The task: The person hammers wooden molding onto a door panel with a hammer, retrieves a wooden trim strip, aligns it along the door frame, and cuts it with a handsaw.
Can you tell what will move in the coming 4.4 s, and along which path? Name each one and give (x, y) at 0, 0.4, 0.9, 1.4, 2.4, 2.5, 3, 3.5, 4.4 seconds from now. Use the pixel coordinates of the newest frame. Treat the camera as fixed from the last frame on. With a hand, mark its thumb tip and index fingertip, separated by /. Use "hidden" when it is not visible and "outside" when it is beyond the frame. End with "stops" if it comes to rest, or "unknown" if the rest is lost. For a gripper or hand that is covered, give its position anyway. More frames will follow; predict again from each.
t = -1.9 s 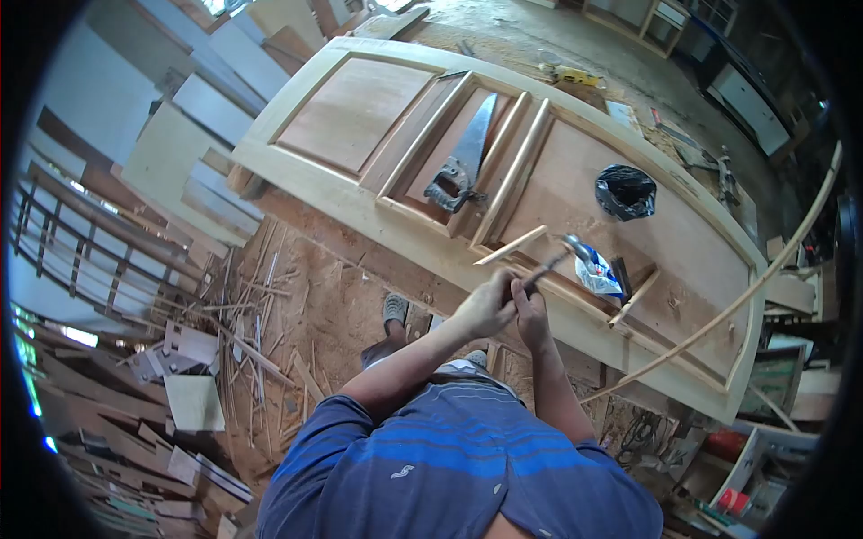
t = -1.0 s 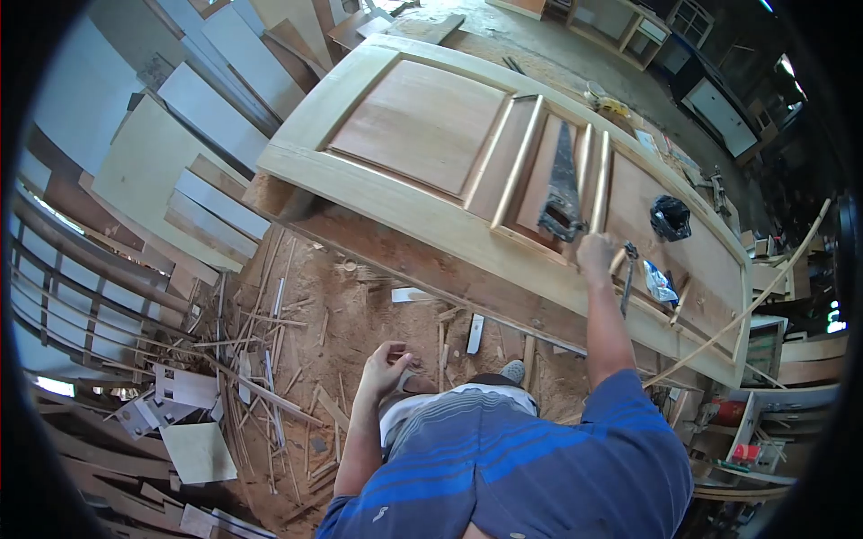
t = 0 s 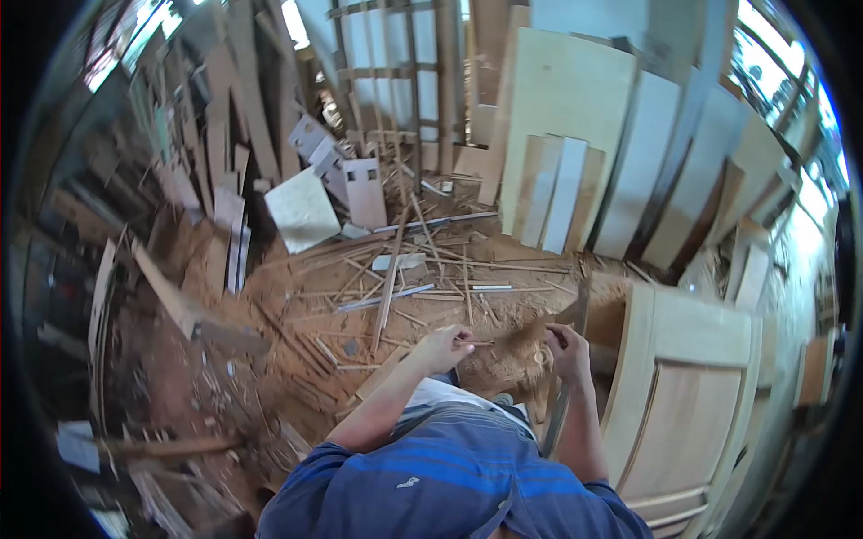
long wooden trim strip: hidden (362, 93) (362, 93) (377, 23) (345, 23) (335, 21) (319, 22) (405, 22) (594, 187)
left hand: (471, 351)/(467, 336) (407, 266)/(404, 262) (321, 176)/(319, 179) (327, 160)/(323, 169) (329, 141)/(327, 147) (328, 157)/(326, 160) (347, 117)/(346, 110) (407, 124)/(415, 121) (482, 202)/(485, 213)
right hand: (547, 335)/(548, 328) (464, 227)/(465, 226) (384, 88)/(385, 89) (378, 32)/(387, 30) (352, 30)/(353, 34) (348, 23)/(345, 32) (351, 25)/(329, 49) (402, 29)/(400, 35) (572, 193)/(577, 178)

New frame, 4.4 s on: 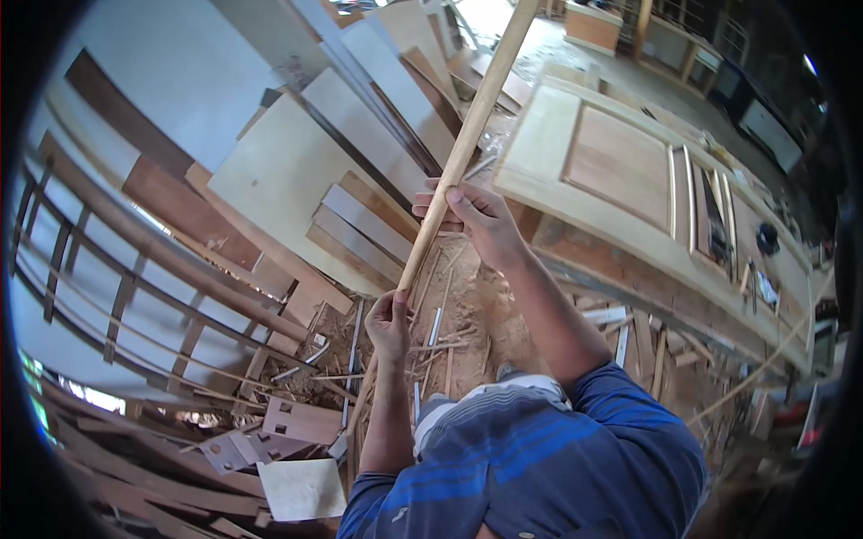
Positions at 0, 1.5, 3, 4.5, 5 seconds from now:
long wooden trim strip: (456, 168) (588, 331) (691, 252) (700, 241) (710, 234)
left hand: (398, 292)/(406, 295) (487, 350)/(471, 346) (671, 253)/(661, 246) (698, 246)/(696, 242) (661, 224)/(654, 209)
right hand: (454, 190)/(432, 183) (568, 327)/(559, 327) (706, 255)/(700, 259) (724, 238)/(729, 238) (714, 253)/(713, 242)

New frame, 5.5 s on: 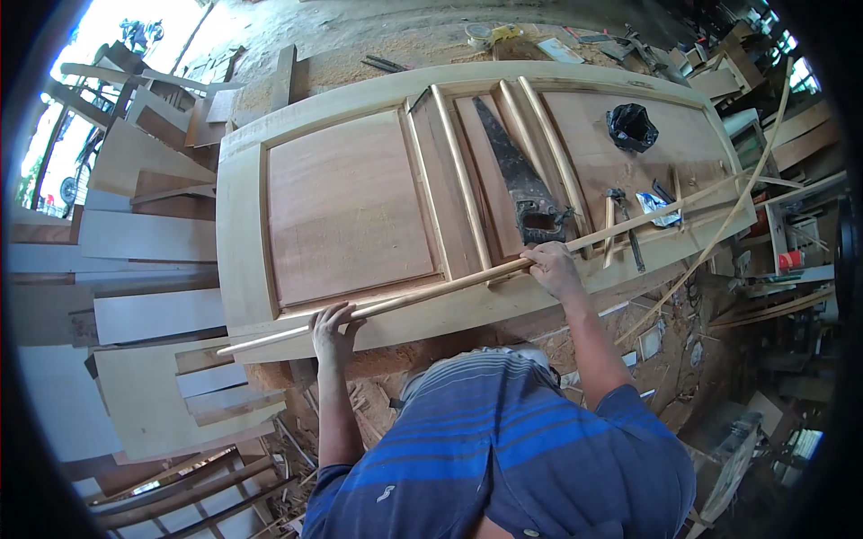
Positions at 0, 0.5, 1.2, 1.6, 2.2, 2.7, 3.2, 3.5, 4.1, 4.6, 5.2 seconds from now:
long wooden trim strip: (502, 269) (498, 271) (455, 283) (458, 283) (476, 282) (560, 285) (564, 276) (544, 256) (472, 282) (556, 533) (521, 488)
left hand: (363, 321)/(352, 307) (363, 314)/(353, 304) (384, 309)/(373, 300) (382, 310)/(372, 302) (348, 328)/(334, 316) (326, 384)/(314, 376) (344, 430)/(333, 426) (361, 436)/(351, 429) (404, 427)/(387, 416) (435, 486)/(426, 475) outside
right hand: (532, 269)/(526, 256) (530, 271)/(524, 261) (552, 265)/(546, 251) (554, 266)/(549, 253) (515, 280)/(512, 265) (579, 262)/(574, 268) (554, 273)/(550, 276) (517, 288)/(514, 286) (495, 450)/(487, 430) outside/(506, 532) (547, 493)/(550, 483)

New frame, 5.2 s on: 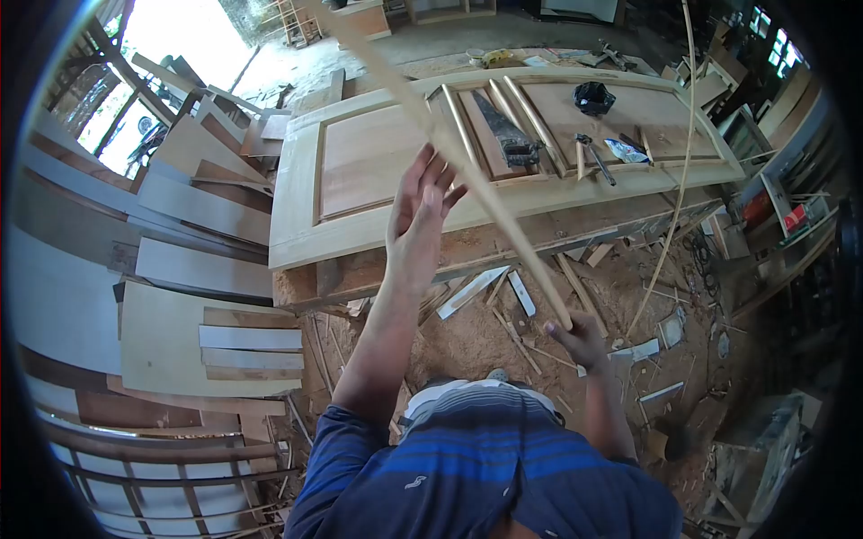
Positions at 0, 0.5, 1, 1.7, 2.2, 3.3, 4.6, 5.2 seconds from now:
long wooden trim strip: (479, 182) (521, 300) (515, 299) (569, 201) (614, 175) (667, 172) (650, 146) (628, 159)
long wooden trim strip: (689, 148) (689, 148) (689, 148) (689, 148) (697, 136) (746, 171) (695, 160) (720, 167)
left hand: (427, 185)/(434, 149) (430, 259)/(443, 253) (400, 254)/(427, 256) (528, 160)/(537, 157) (589, 147)/(589, 143) (661, 124)/(652, 118) (648, 137)/(640, 131) (627, 150)/(618, 146)
right hand: (545, 326)/(550, 329) (593, 339)/(606, 337) (566, 335)/(579, 326) (628, 256)/(632, 262) (677, 208)/(682, 205) (739, 241)/(740, 243) (697, 216)/(703, 207) (680, 220)/(676, 222)

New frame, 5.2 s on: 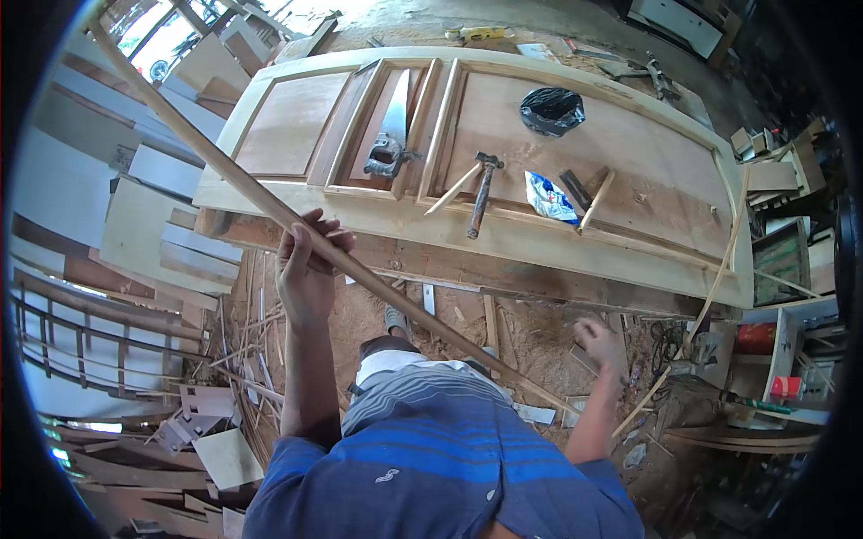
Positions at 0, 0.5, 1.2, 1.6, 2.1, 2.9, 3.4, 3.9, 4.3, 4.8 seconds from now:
claw hammer: (481, 194) (481, 194) (490, 179) (529, 145) stops
short wooden molding offcut: (454, 189) (454, 189) (480, 183) (530, 159) stops
long wooden trim strip: (313, 239) (297, 246) (279, 239) (288, 235) (367, 227) (398, 200) (349, 197) (351, 194) (299, 190) (285, 186)
left hand: (293, 229)/(316, 214) (249, 216)/(266, 209) (224, 220)/(235, 217) (231, 212)/(243, 208) (245, 199)/(256, 192) (303, 198)/(313, 197) (338, 199)/(342, 206) (279, 208)/(283, 210) (247, 196)/(246, 191) (249, 190)/(251, 182)
right hand: (577, 327)/(578, 323) (487, 338)/(493, 329) (450, 208)/(459, 177) (440, 176)/(455, 162) (362, 224)/(378, 222) (409, 210)/(421, 190) (418, 214)/(417, 196) (480, 221)/(480, 210) (322, 206)/(319, 191) (324, 202)/(321, 190)

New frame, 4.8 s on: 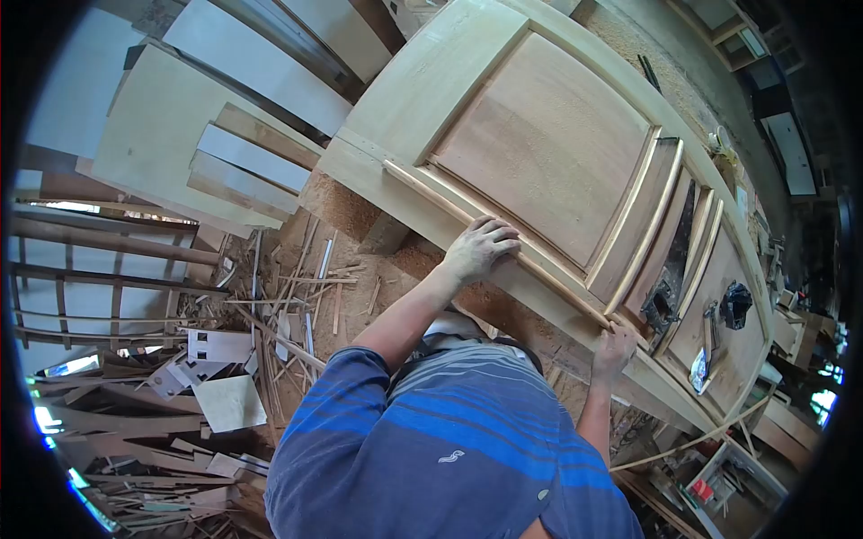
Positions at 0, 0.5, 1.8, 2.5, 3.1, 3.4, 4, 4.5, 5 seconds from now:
long wooden trim strip: (593, 314) (594, 312) (638, 346) (628, 338) (622, 338) (627, 346) (622, 342) stops
handsaw with dark handle: (673, 269) (673, 269) (673, 269) (687, 315) (594, 358) (581, 354) (570, 360) (565, 357) (565, 353)
left hand: (511, 258)/(519, 246) (506, 252)/(513, 238) (581, 308)/(588, 294) (577, 304)/(591, 277) (580, 307)/(593, 281) (582, 311)/(595, 287) (589, 308)/(606, 284) (587, 309)/(614, 274) (588, 311)/(610, 270)
right hand: (604, 334)/(612, 324) (600, 331)/(607, 319) (635, 341)/(644, 335) (674, 353)/(664, 357) (555, 415)/(553, 413) (546, 406)/(540, 406) (540, 405)/(536, 406) (531, 398)/(531, 397) (529, 398)/(528, 395)

